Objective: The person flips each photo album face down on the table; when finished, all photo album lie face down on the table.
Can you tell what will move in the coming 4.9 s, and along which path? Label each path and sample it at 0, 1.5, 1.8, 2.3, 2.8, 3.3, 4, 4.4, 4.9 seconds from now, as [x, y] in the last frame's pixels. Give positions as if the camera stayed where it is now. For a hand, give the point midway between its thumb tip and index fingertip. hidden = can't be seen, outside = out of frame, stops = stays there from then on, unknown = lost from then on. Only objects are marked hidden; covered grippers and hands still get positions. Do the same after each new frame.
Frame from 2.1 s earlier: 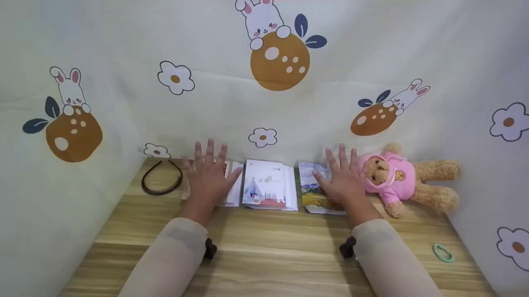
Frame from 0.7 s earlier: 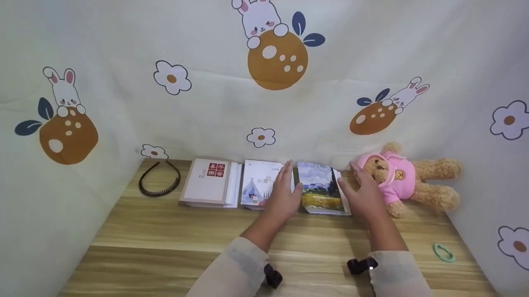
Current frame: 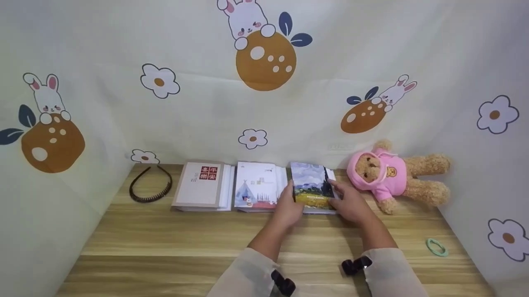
landscape painting photo album: [312, 186] [316, 178] [315, 178] [315, 179] [318, 180] [322, 177] [324, 189] stops
left hand: [292, 193] [309, 179] [309, 179] [306, 178] [311, 179] [320, 186] [319, 202] [314, 200] [260, 180]
right hand: [326, 191] [317, 170] [319, 168] [319, 171] [324, 171] [329, 174] [340, 189] [337, 186] [305, 171]

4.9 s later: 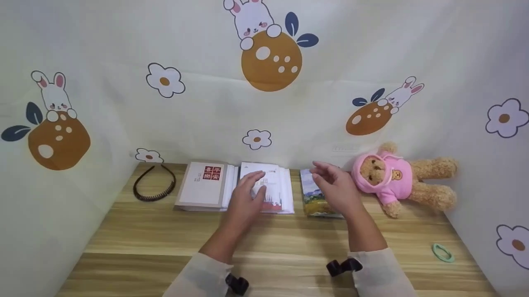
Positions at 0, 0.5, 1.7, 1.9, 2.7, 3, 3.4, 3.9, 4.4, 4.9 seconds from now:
white and blue tent photo album: [264, 188] [264, 188] [265, 183] [266, 181] [274, 180] [272, 181] [272, 181] [276, 181] [274, 182] [270, 186]
left hand: [263, 181] [244, 179] [246, 187] [250, 181] [267, 182] [265, 184] [265, 181] [266, 185] [268, 193] [264, 204]
right hand: [309, 172] [286, 176] [273, 192] [270, 191] [273, 174] [273, 177] [275, 176] [279, 177] [281, 179] [286, 190]

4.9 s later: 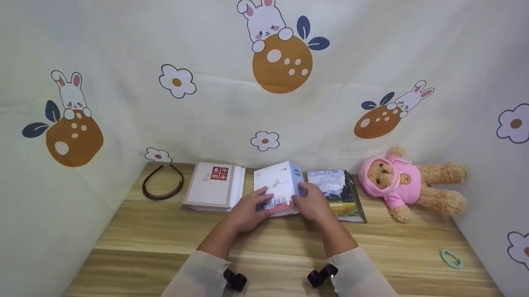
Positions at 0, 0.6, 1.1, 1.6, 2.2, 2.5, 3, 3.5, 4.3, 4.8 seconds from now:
beige photo album with red characters: [213, 186] [213, 186] [213, 186] [213, 186] [215, 185] [215, 184] [219, 178] [230, 177] [234, 179] [228, 182]
left hand: [271, 205] [266, 199] [244, 176] [200, 171] [189, 185] [189, 188] [202, 169] [221, 172] [222, 175] [223, 183]
right hand: [293, 192] [294, 195] [279, 186] [241, 187] [223, 189] [222, 191] [220, 184] [228, 167] [235, 171] [239, 179]

